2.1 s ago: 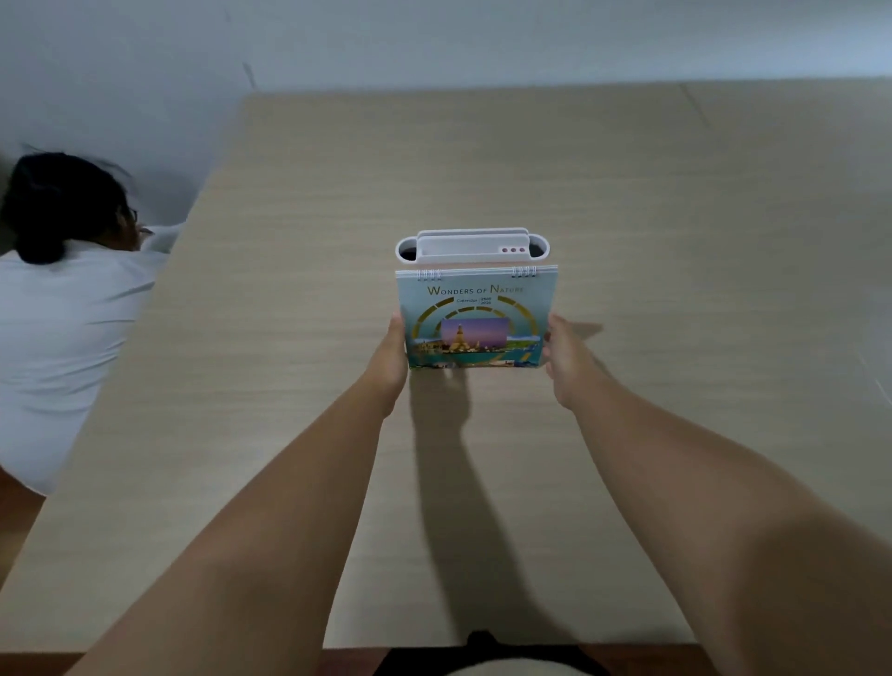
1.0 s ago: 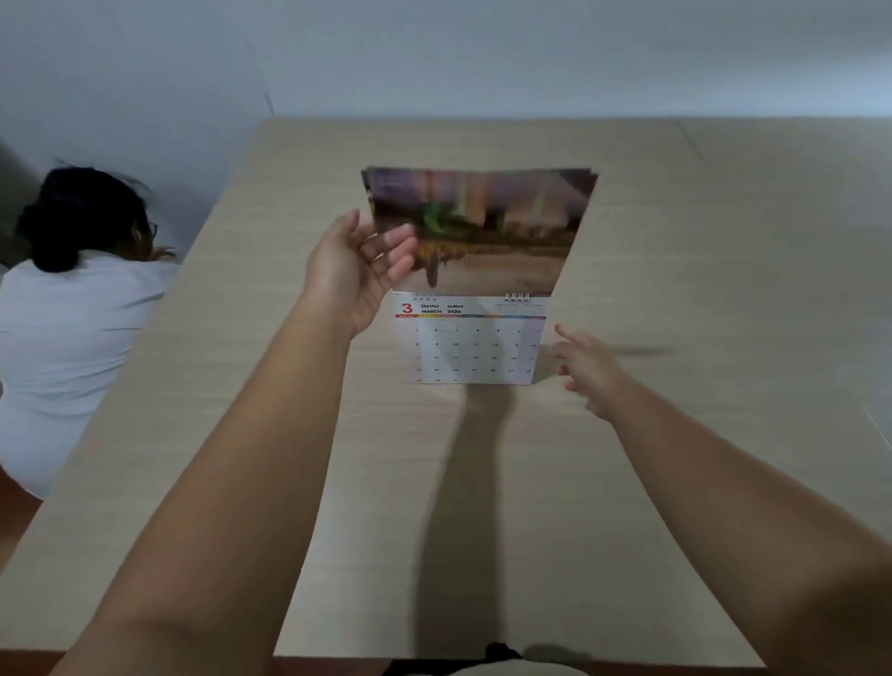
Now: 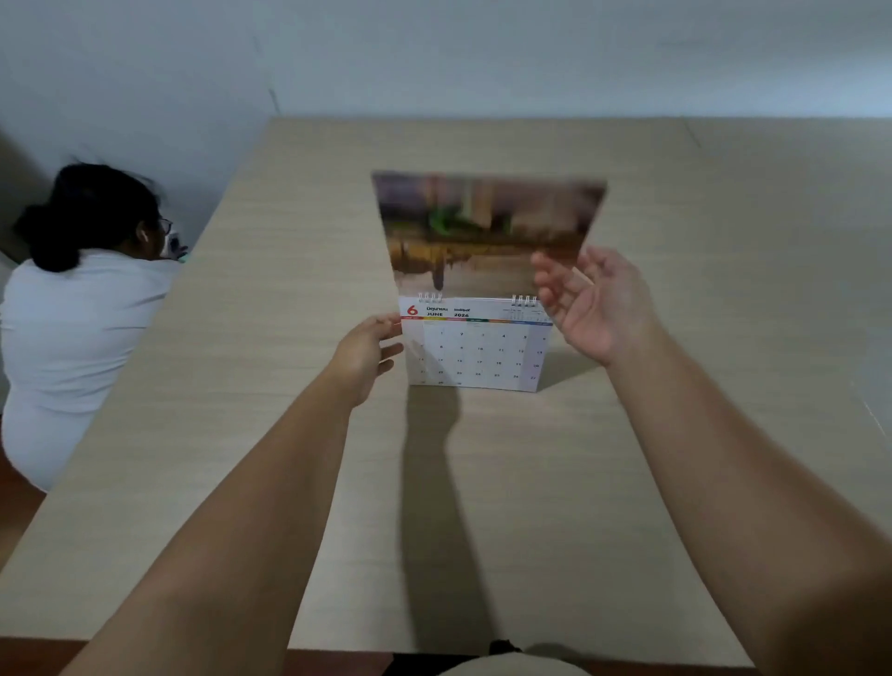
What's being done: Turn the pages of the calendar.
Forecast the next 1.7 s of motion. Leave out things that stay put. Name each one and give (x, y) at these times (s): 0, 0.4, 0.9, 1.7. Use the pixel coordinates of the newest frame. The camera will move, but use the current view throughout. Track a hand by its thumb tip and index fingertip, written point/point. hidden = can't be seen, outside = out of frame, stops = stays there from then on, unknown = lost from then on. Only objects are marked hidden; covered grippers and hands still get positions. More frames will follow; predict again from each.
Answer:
spiral-bound desk calendar: (475, 339) (477, 343) (475, 339) (482, 293)
left hand: (392, 325)/(411, 323) (414, 326)/(417, 323) (413, 287)/(419, 301) (425, 246)/(429, 259)
right hand: (584, 254)/(562, 255) (546, 331)/(542, 316) (546, 287)/(558, 285) (542, 245)/(549, 249)

